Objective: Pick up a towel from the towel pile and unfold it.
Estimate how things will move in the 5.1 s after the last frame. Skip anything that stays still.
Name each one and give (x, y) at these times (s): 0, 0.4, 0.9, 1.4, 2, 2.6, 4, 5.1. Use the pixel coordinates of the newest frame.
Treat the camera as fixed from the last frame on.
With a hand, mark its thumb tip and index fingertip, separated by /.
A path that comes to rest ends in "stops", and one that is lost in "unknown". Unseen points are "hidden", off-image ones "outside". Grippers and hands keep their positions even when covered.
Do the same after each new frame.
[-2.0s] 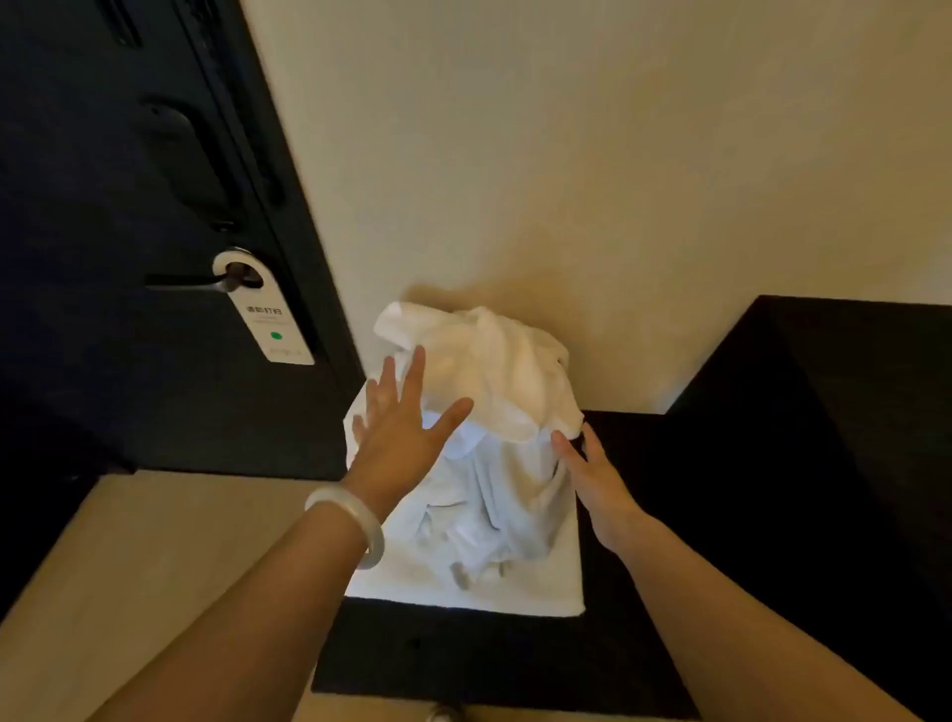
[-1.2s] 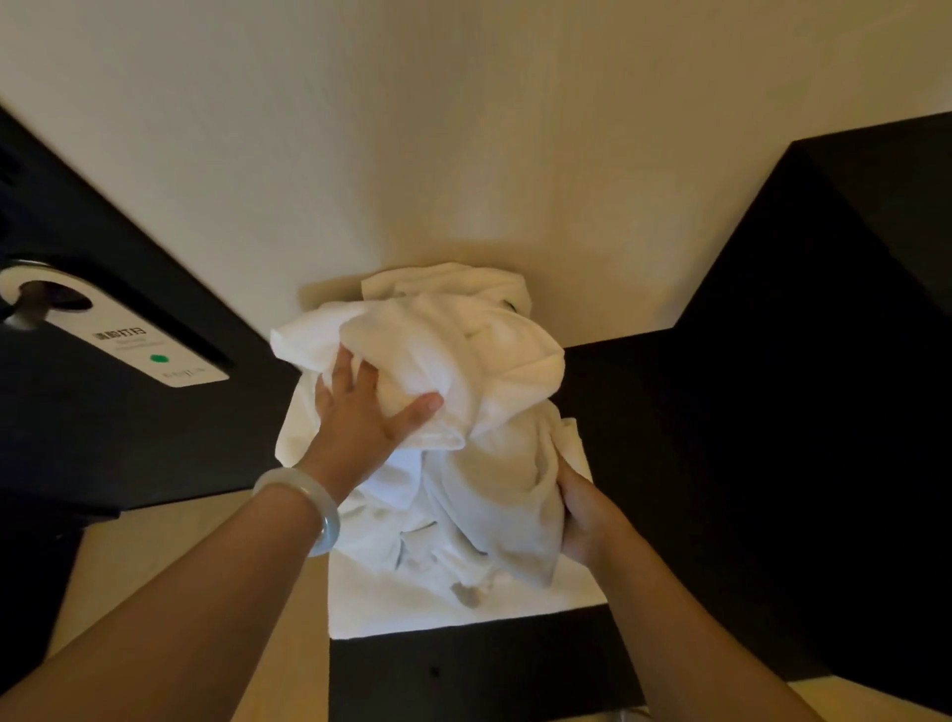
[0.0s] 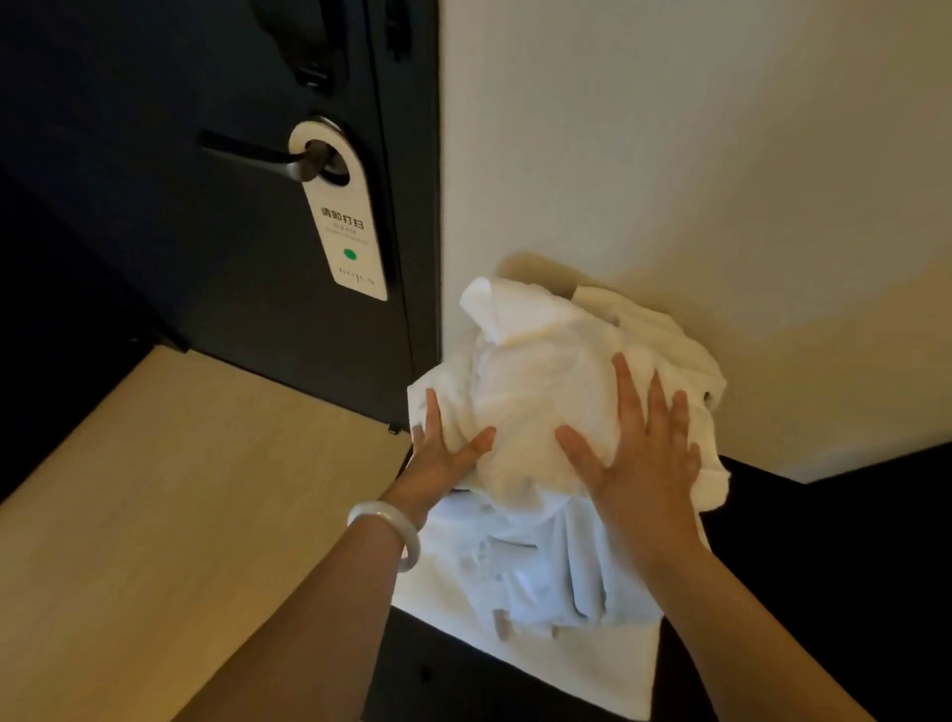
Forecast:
white hand towel: (550, 395) (533, 396) (559, 419) outside (925, 552) outside outside outside
pile of crumpled white towels: (558, 514) (560, 516) (582, 525) (918, 656) (834, 647) (852, 634) (765, 605) (715, 524)
small bunched white towel: hidden hidden hidden (584, 487) (584, 487) (584, 487) (562, 487) (580, 403)
left hand: (503, 424)/(432, 384) (488, 448)/(447, 416) (487, 459)/(465, 429) (676, 493)/(639, 436) (694, 503)/(673, 509) (827, 528)/(805, 460) (604, 459)/(609, 443) (618, 417)/(590, 363)
right hand: (562, 426)/(631, 357) (561, 432)/(637, 363) (578, 454)/(642, 368) (945, 530)/outside (829, 554)/(882, 479) (822, 509)/(860, 458) (634, 486)/(648, 381) (726, 387)/(717, 347)

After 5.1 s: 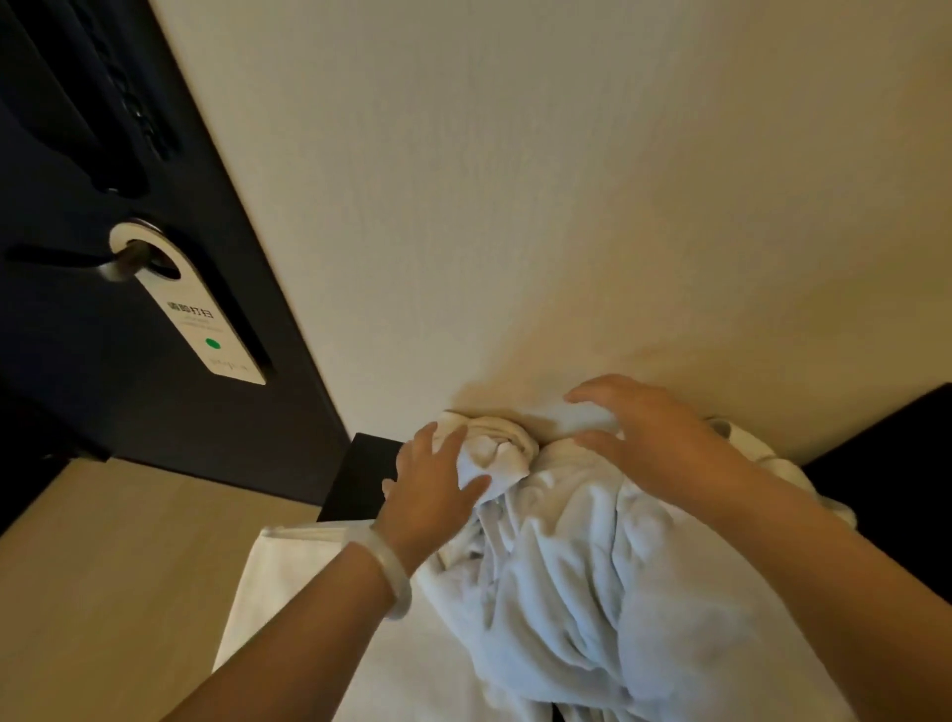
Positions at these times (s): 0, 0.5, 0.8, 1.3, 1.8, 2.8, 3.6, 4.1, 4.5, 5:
white hand towel: (714, 610) (705, 577) (686, 550) (723, 535) (720, 513) (734, 499) stops
pile of crumpled white towels: (580, 588) (679, 661) (727, 664) (722, 662) (727, 668) (668, 632) stops
small bunched white towel: (483, 462) (446, 489) stops
left hand: (491, 477)/(463, 422) (574, 558)/(555, 552) (576, 570)/(592, 563) (669, 490)/(608, 445) (686, 530)/(641, 464) (353, 707)/(356, 615) (404, 656)/(405, 578) (403, 621)/(398, 550) (388, 654)/(393, 582) (418, 613)/(421, 545)
right hand: (572, 432)/(562, 391) (639, 489)/(666, 435) (650, 467)/(655, 422) (694, 442)/(693, 421) (716, 456)/(748, 420) (450, 708)/(468, 624) (466, 640)/(483, 561) (464, 619)/(486, 553) (477, 651)/(494, 594) (455, 636)/(471, 570)

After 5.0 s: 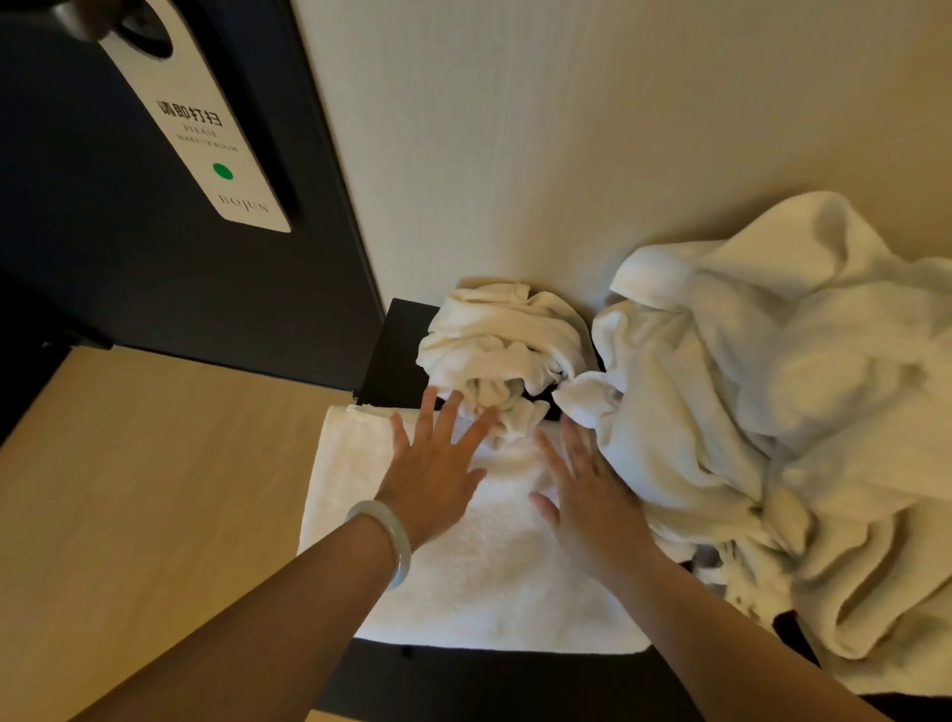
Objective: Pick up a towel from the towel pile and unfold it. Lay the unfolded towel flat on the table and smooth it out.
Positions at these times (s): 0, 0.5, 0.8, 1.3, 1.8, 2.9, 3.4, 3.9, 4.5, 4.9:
white hand towel: (830, 350) (830, 350) (830, 350) (782, 334) outside outside outside outside outside outside
left hand: (487, 468)/(487, 403) (491, 449)/(501, 394) (601, 423)/(599, 337) (920, 472)/(896, 327) unknown
right hand: (530, 488)/(541, 427) (546, 522)/(547, 453) (771, 510)/(794, 392) outside unknown

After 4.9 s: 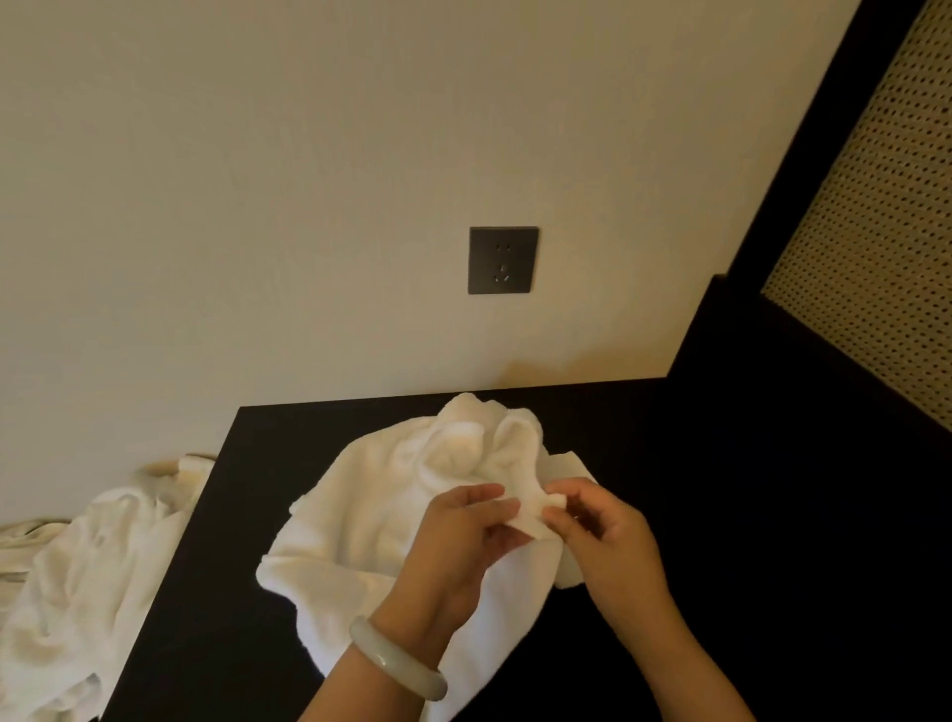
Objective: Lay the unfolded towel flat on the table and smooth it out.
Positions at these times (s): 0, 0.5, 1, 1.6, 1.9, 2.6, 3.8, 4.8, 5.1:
white hand towel: (424, 529) (423, 536) (469, 525) (450, 391) (425, 272) (404, 259) (432, 511) (437, 591) (431, 559)
left hand: (518, 509)/(509, 494) (477, 512)/(472, 487) (363, 437)/(346, 403) (226, 206)/(230, 200) (71, 37)/(117, 35) (46, 47)/(82, 51) (267, 640)/(277, 630) (395, 576)/(400, 511) (364, 507)/(358, 474)
right hand: (543, 505)/(533, 503) (536, 538)/(540, 534) (632, 460)/(642, 446) (645, 252)/(651, 249) (645, 134)/(647, 110) (636, 105)/(637, 96) (581, 569)/(586, 551) (477, 538)/(470, 495) (476, 471)/(474, 455)

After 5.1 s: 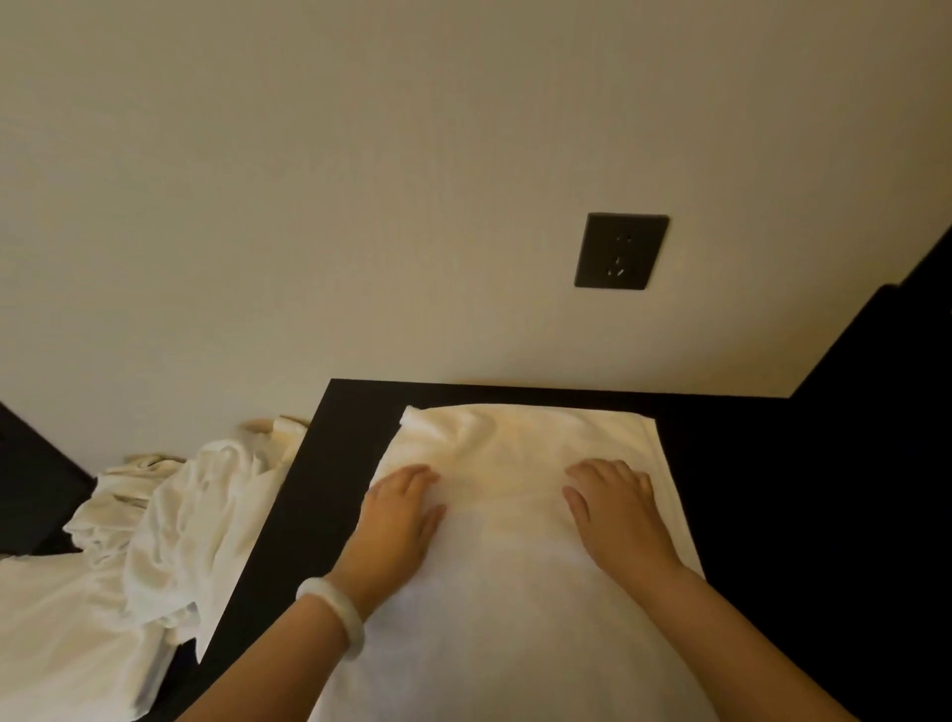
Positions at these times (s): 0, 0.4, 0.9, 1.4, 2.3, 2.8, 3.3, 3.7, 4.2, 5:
white hand towel: (510, 566) (506, 524) (509, 495) (515, 501) (536, 522) (515, 514) (519, 516) (525, 513) (527, 511) (517, 505)
left hand: (447, 502)/(441, 465) (405, 420)/(408, 408) (412, 377)/(425, 386) (443, 400)/(443, 381) (470, 417)/(454, 385) (406, 389)/(408, 397) (397, 397)/(399, 397) (407, 385)/(403, 390) (389, 457)/(395, 459) (467, 457)/(451, 417)
right hand: (566, 481)/(563, 462) (513, 443)/(515, 409) (514, 449)/(517, 410) (601, 427)/(603, 413) (630, 410)/(658, 409) (628, 415)/(627, 394) (617, 420)/(635, 422) (636, 406)/(647, 413) (648, 453)/(659, 462) (561, 462)/(589, 428)

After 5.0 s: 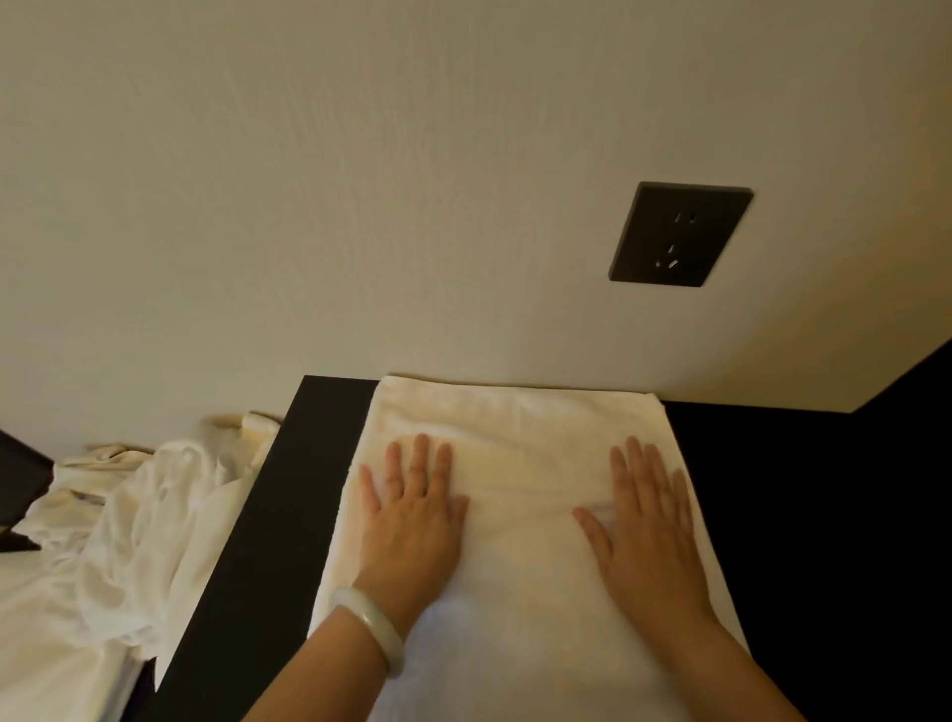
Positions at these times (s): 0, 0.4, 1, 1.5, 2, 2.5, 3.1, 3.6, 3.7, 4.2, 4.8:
white hand towel: (524, 551) (525, 554) (522, 587) (515, 571) (517, 575) (516, 590) (516, 663) (518, 712) outside (528, 605) (532, 654)
left hand: (463, 488)/(445, 434) (513, 523)/(493, 454) (508, 535)/(502, 487) (508, 489)/(502, 437) (498, 489)/(490, 432) (473, 540)/(468, 477) (359, 587)/(339, 520) (360, 651)/(338, 570) outside/(441, 615) (478, 615)/(468, 536) outside
right hand: (579, 503)/(613, 453) (552, 537)/(594, 465) (549, 546)/(560, 551) (506, 488)/(514, 432) (538, 481)/(554, 427) (548, 536)/(572, 478) (661, 602)/(710, 545) (655, 651)/(707, 582) (575, 682)/(623, 595) (590, 593)/(619, 526) outside/(610, 711)

